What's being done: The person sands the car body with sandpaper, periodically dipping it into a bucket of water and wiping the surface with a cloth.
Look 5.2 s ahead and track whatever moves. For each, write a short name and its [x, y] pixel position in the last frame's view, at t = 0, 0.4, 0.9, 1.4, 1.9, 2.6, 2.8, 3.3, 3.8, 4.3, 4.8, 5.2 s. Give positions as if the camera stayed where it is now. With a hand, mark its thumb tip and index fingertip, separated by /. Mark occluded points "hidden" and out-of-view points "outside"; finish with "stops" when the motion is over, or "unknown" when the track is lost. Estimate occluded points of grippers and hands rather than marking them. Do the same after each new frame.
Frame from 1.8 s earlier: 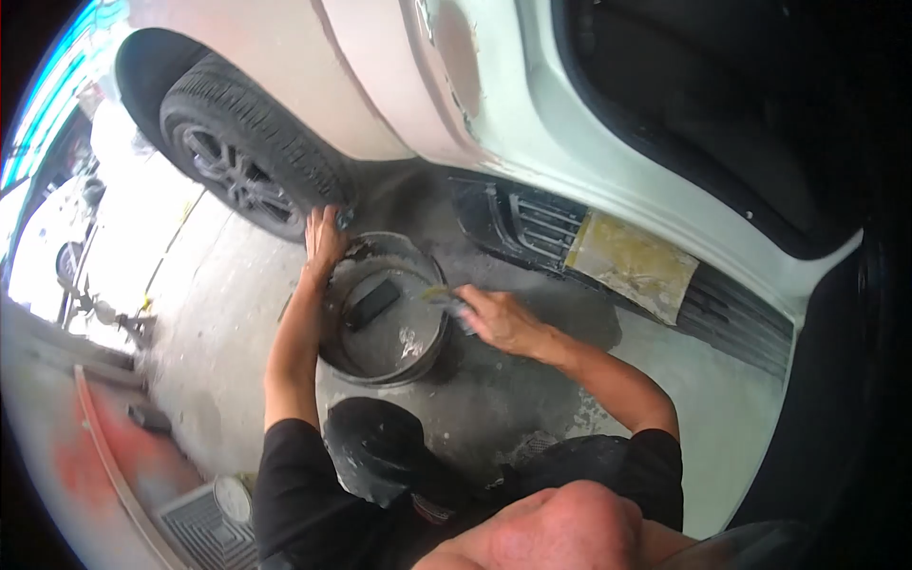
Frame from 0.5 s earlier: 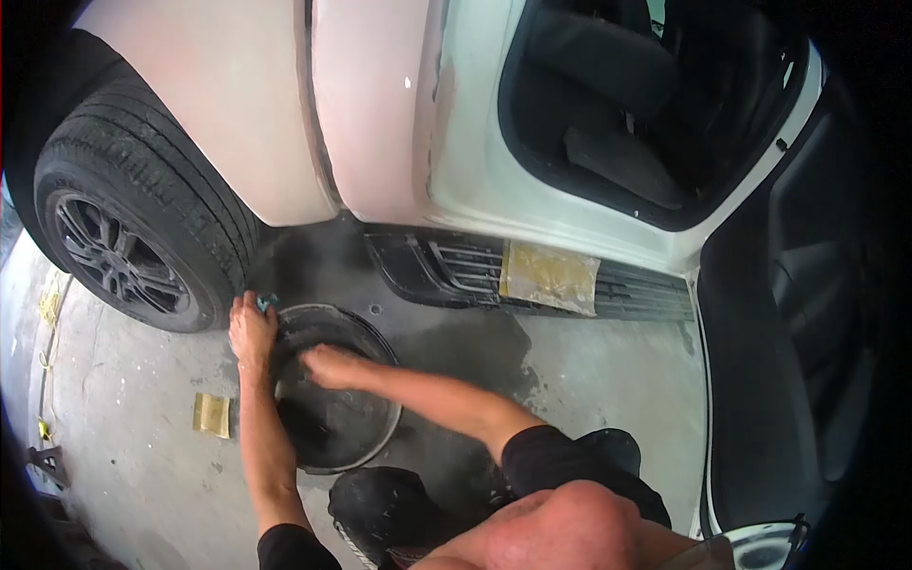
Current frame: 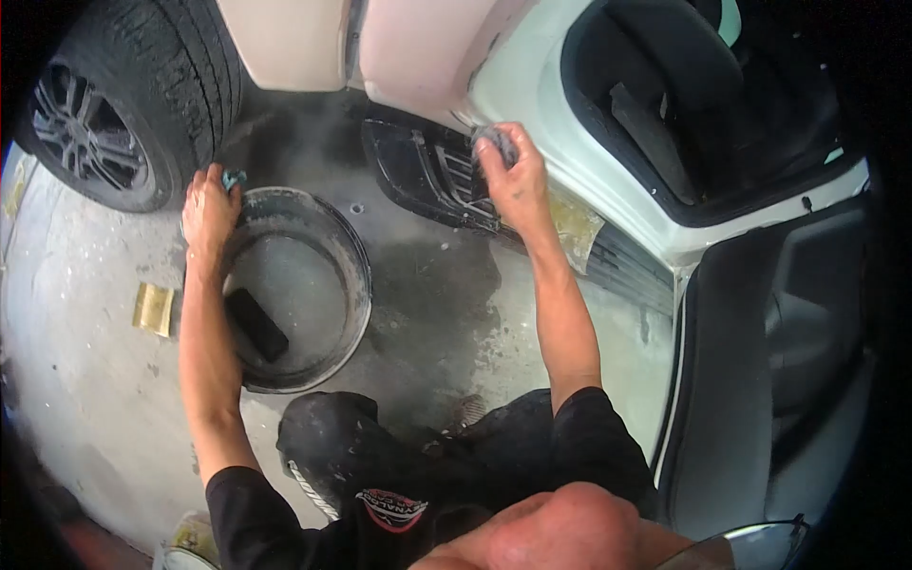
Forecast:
folded sandpaper piece: [493, 142] [481, 125] [477, 117] [485, 121] [482, 116] [487, 121] [493, 128] [486, 120] [483, 112] [484, 108] [501, 149] [453, 129]
right hand: [479, 139]/[486, 136] [473, 121]/[489, 120] [466, 106]/[487, 109] [463, 107]/[481, 110] [462, 107]/[482, 110] [473, 114]/[490, 113] [473, 116]/[492, 116] [466, 109]/[486, 110] [464, 104]/[486, 108] [461, 101]/[483, 106] [500, 133]/[506, 125] [452, 128]/[462, 107]

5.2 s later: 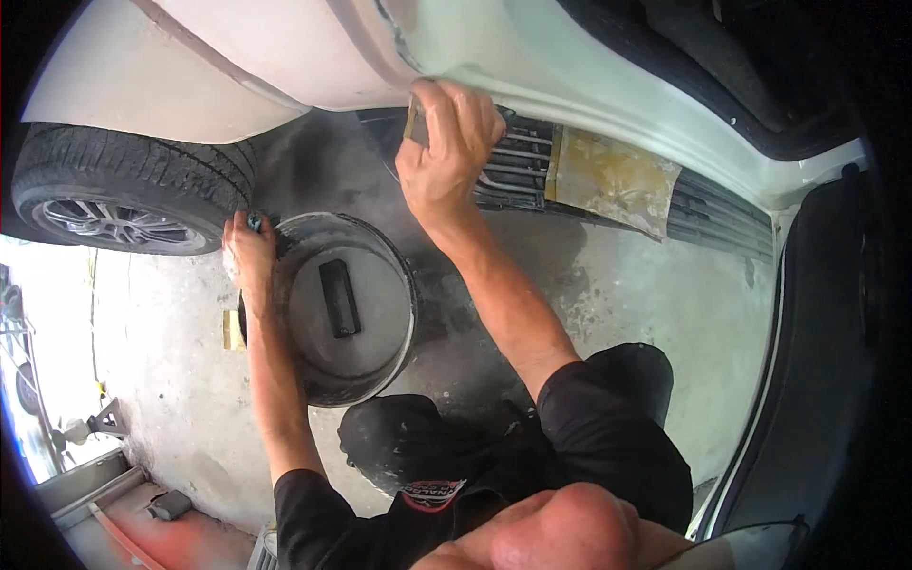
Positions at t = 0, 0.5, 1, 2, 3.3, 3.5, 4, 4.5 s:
folded sandpaper piece: [422, 121] [470, 127] [470, 134] [458, 134] [460, 135] [443, 134] [448, 126] [433, 119]
right hand: [424, 117]/[419, 91] [471, 126]/[450, 99] [472, 128]/[450, 103] [456, 123]/[441, 91] [455, 133]/[440, 94] [457, 126]/[440, 96] [445, 122]/[443, 96] [431, 125]/[430, 94]

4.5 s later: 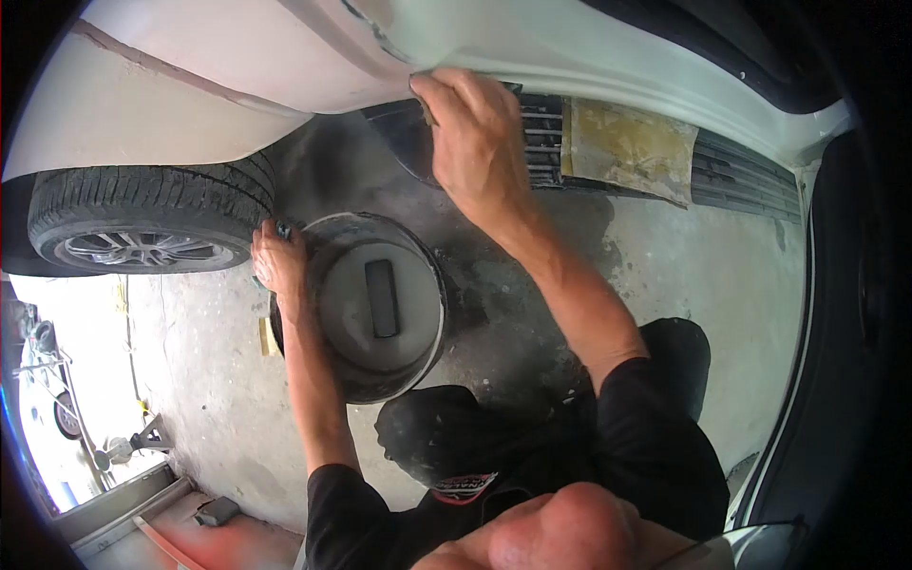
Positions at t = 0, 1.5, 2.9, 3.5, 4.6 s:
folded sandpaper piece: [432, 108] [421, 115] [432, 64] [442, 76] [441, 69]
right hand: [432, 114]/[425, 84] [412, 112]/[404, 81] [402, 73]/[428, 69] stops

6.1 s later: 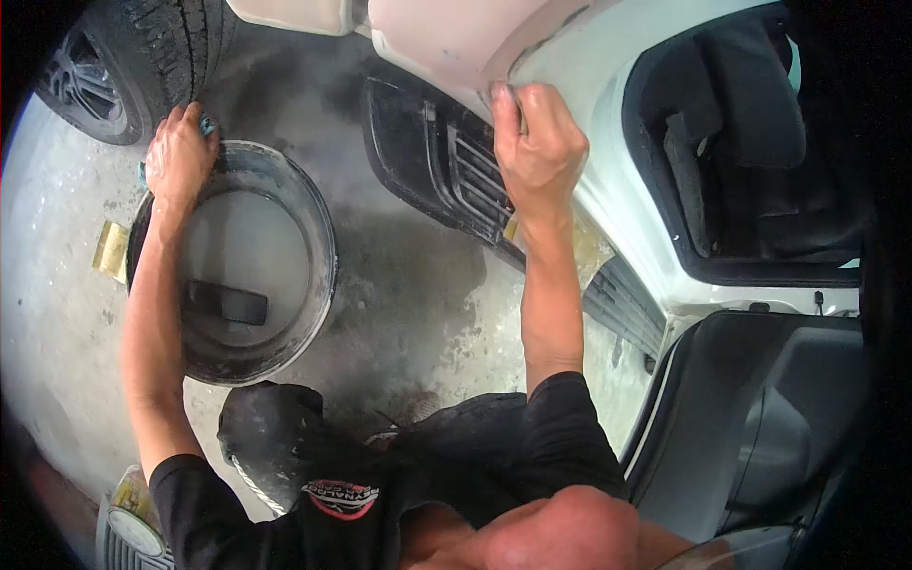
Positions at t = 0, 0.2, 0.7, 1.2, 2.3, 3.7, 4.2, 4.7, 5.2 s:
folded sandpaper piece: [520, 114] [522, 106] [524, 100] [547, 105] [525, 104] [529, 96] [522, 120] [451, 272] [435, 280]
small blue cloth: [207, 125] [206, 125] [206, 127] [206, 125] [206, 125] [207, 125] [203, 122] [283, 248] [279, 224]
left hand: [206, 125]/[193, 108] [207, 126]/[196, 109] [208, 126]/[197, 111] [208, 125]/[195, 107] [209, 124]/[198, 109] [208, 126]/[196, 109] [208, 110]/[199, 101] [287, 256]/[289, 231] [277, 235]/[294, 196]
right hand: [494, 78]/[516, 97] [494, 82]/[516, 100] [492, 80]/[515, 97] [515, 77]/[535, 83] [496, 74]/[513, 93] [500, 70]/[520, 91] [508, 101]/[525, 109] [443, 251]/[450, 259] [424, 276]/[433, 281]

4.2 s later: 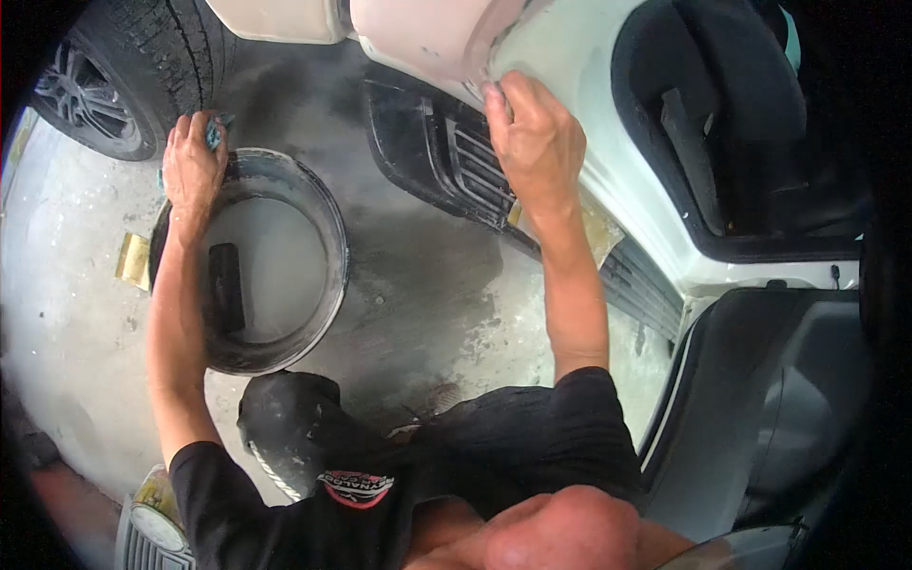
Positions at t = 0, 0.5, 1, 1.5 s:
folded sandpaper piece: [506, 105] [455, 257] [441, 266] [411, 274]
small blue cloth: [214, 134] [299, 247] [291, 222] [437, 108]
left hand: [217, 123]/[208, 115] [303, 254]/[304, 230] [290, 232]/[304, 196] [464, 110]/[513, 95]
right hand: [490, 88]/[508, 94] [445, 237]/[453, 245] [428, 262]/[439, 267] [397, 272]/[409, 275]

